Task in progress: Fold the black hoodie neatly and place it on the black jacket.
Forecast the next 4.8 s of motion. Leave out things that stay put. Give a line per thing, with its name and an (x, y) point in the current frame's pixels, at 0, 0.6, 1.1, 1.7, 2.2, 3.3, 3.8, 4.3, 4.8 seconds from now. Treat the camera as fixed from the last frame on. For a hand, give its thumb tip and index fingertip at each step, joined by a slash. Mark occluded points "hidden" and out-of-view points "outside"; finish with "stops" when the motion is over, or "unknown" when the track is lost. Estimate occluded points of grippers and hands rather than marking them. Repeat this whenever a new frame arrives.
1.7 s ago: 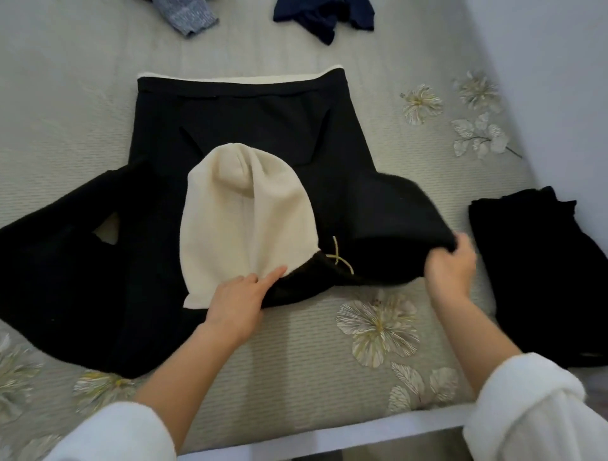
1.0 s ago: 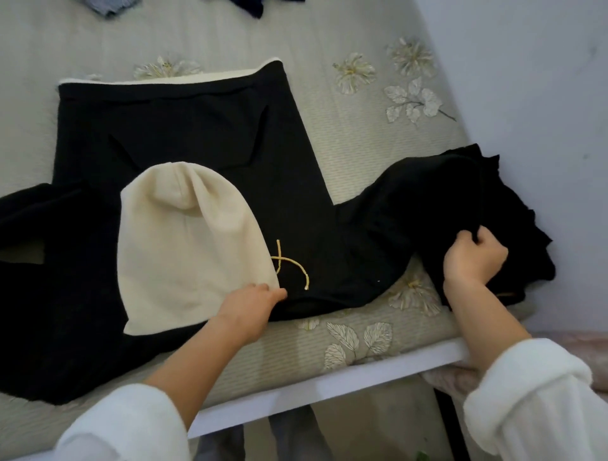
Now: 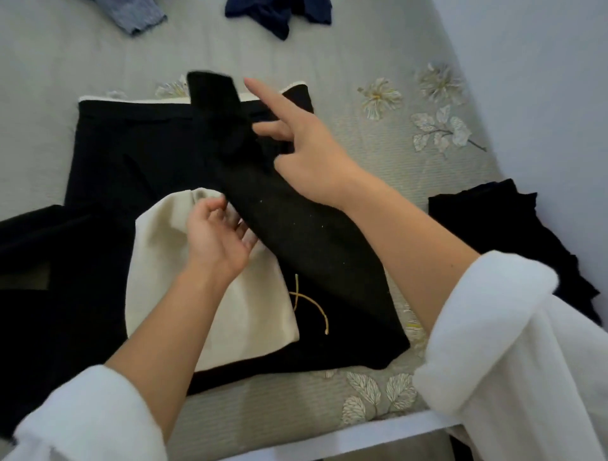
black hoodie with cream hood: (209, 233) (215, 223) (207, 231) (205, 223) (187, 230) (177, 230) (184, 232) (185, 235) (203, 235)
left hand: (230, 203)/(241, 183) (227, 161)/(222, 133) (212, 196)/(186, 145) (132, 278)/(140, 251) outside (139, 310)/(127, 261) (157, 327)/(124, 280) (163, 346)/(140, 295) (181, 376)/(186, 311)
right hand: (284, 170)/(250, 92) (333, 257)/(353, 222) (306, 292)/(325, 250) (213, 275)/(211, 242) (149, 291)/(142, 262) (210, 139)/(219, 146) (184, 137)/(190, 123) (233, 267)/(236, 222) (280, 362)/(259, 305)

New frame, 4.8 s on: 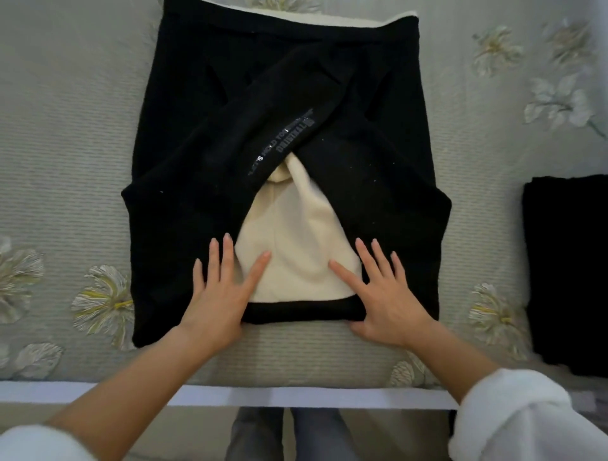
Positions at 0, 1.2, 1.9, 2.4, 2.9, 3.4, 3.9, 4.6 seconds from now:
black hoodie with cream hood: (287, 171) (302, 216) (293, 175) (293, 164) (295, 173) (296, 179) (332, 206) outside
left hand: (241, 307)/(260, 245) (226, 228)/(250, 229) (212, 76)/(205, 79) (281, 145)/(270, 114) (238, 154)/(218, 123) (145, 183)/(119, 175) (175, 175)/(183, 169) outside
right hand: (341, 316)/(333, 256) (410, 226)/(394, 226) (378, 94)/(385, 93) (324, 140)/(331, 108) (343, 153)/(350, 123) (412, 171)/(419, 172) (456, 207)/(461, 191) outside

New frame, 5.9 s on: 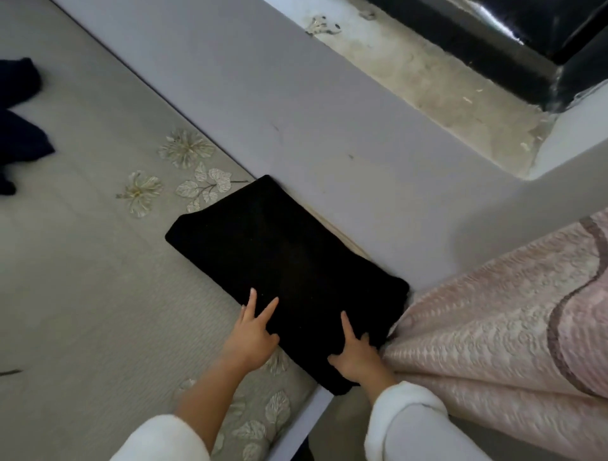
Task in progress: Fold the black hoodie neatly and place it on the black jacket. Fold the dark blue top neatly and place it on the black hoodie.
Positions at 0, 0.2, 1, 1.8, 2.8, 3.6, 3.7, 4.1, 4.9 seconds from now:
black hoodie with cream hood: (290, 276) (299, 278) (274, 224) stops
dark blue long-sleeved top: (14, 119) (14, 119) (14, 119) (9, 116) (32, 214) (164, 356) (171, 351) (166, 358) (50, 423)
left hand: (278, 328)/(274, 290) (261, 326)/(252, 293) outside outside (25, 353)/outside outside (10, 458)/(10, 450) (33, 411)/(32, 404) unknown
right hand: (329, 354)/(345, 311) (313, 328)/(328, 300) (50, 323)/(63, 293) outside (51, 336)/(55, 339) (78, 368)/(95, 360) (68, 385)/(94, 354) (81, 384)/(65, 387) outside

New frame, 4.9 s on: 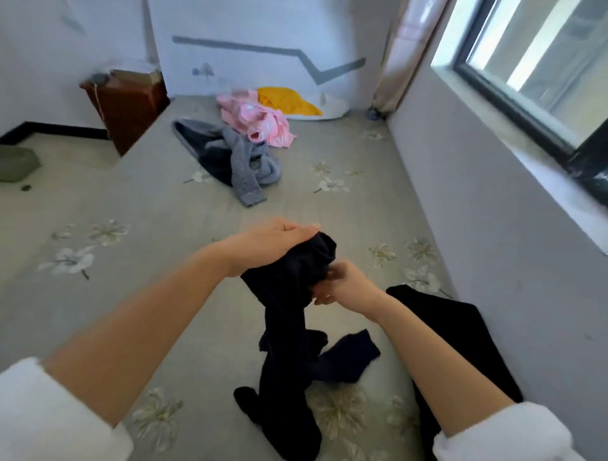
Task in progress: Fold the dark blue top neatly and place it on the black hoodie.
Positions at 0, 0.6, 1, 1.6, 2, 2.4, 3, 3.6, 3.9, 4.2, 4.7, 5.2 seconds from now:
dark blue long-sleeved top: (290, 318) (301, 307) (333, 284) (325, 351) (291, 309) (289, 219) (261, 218) (248, 320) (251, 324) (254, 331) (272, 326) (301, 320)
left hand: (320, 223)/(321, 253) (257, 168)/(272, 167) (291, 266)/(299, 228) (284, 264)/(274, 262) (151, 237)/(152, 231) (171, 170)/(179, 184) (173, 252)/(171, 224) (190, 422)/(181, 394) (237, 423)/(239, 387) (224, 448)/(242, 445) (321, 395)/(312, 367) (331, 389)/(319, 363)
right hand: (311, 287)/(304, 281) (324, 223)/(316, 216) (336, 175)/(316, 180) (431, 266)/(432, 263) (426, 258)/(436, 255) (414, 186)/(406, 195) (390, 254)/(384, 227) (337, 403)/(337, 392) (293, 409)/(294, 379) (306, 431)/(293, 432) (381, 368)/(378, 366) (367, 330)/(362, 324)

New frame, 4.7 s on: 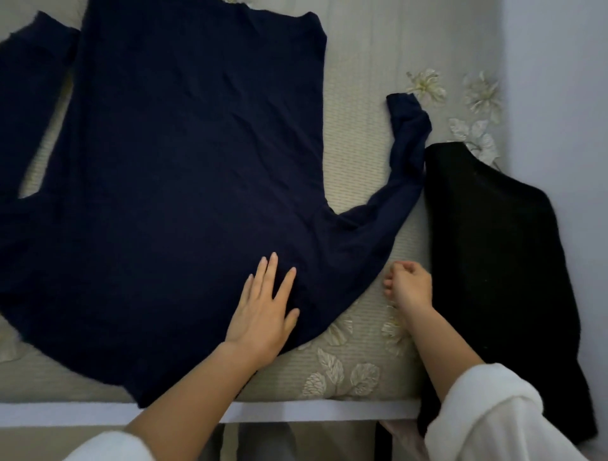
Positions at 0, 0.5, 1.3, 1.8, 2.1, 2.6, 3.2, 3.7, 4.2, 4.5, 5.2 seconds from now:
dark blue long-sleeved top: (185, 185) (206, 187) (190, 174) (197, 172) (204, 178) (204, 173) (202, 177) (207, 182) (209, 190) (203, 188) (147, 160)
left hand: (298, 301)/(289, 258) (315, 295)/(300, 254) (207, 248)/(232, 234) (208, 150)/(209, 141) (234, 124)/(218, 142) (123, 119)/(136, 119) (117, 107)/(118, 102) (181, 190)/(171, 185) (205, 225)/(202, 218) (103, 212)/(109, 202) outside
right hand: (393, 267)/(391, 266) (389, 213)/(382, 203) (247, 217)/(256, 219) (232, 258)/(225, 224) (231, 263)/(216, 231) (232, 250)/(231, 239) (313, 205)/(326, 187) (310, 297)/(312, 291) (276, 257)/(289, 254) (209, 229)/(217, 221) (44, 225)/(63, 158)

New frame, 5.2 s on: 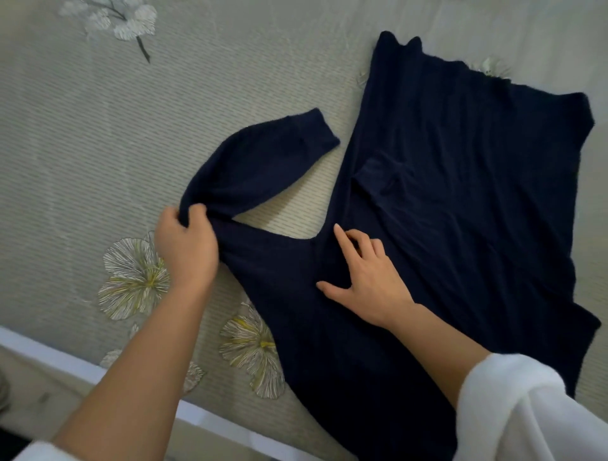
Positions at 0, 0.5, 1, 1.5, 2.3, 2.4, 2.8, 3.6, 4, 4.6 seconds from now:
dark blue long-sleeved top: (442, 252) (432, 246) (438, 255) (428, 265) (437, 251) (434, 245) (451, 251) (446, 260) (449, 271) (455, 269)
left hand: (199, 203)/(200, 215) (194, 201)/(191, 197) (303, 303)/(282, 260) (291, 325)/(304, 291) (296, 354)/(333, 296) (304, 360)/(345, 305) (326, 357)/(376, 315) (386, 330)/(356, 273) (370, 411)/(360, 353) (389, 404)/(405, 373)
right hand: (316, 282)/(338, 220) (316, 254)/(328, 212) (357, 209)/(387, 191) (432, 160)/(430, 156) (478, 157)/(480, 146) (505, 196)/(504, 180) (553, 197)/(550, 192) (480, 287)/(506, 252) (490, 433)/(496, 384) (523, 428)/(495, 369)

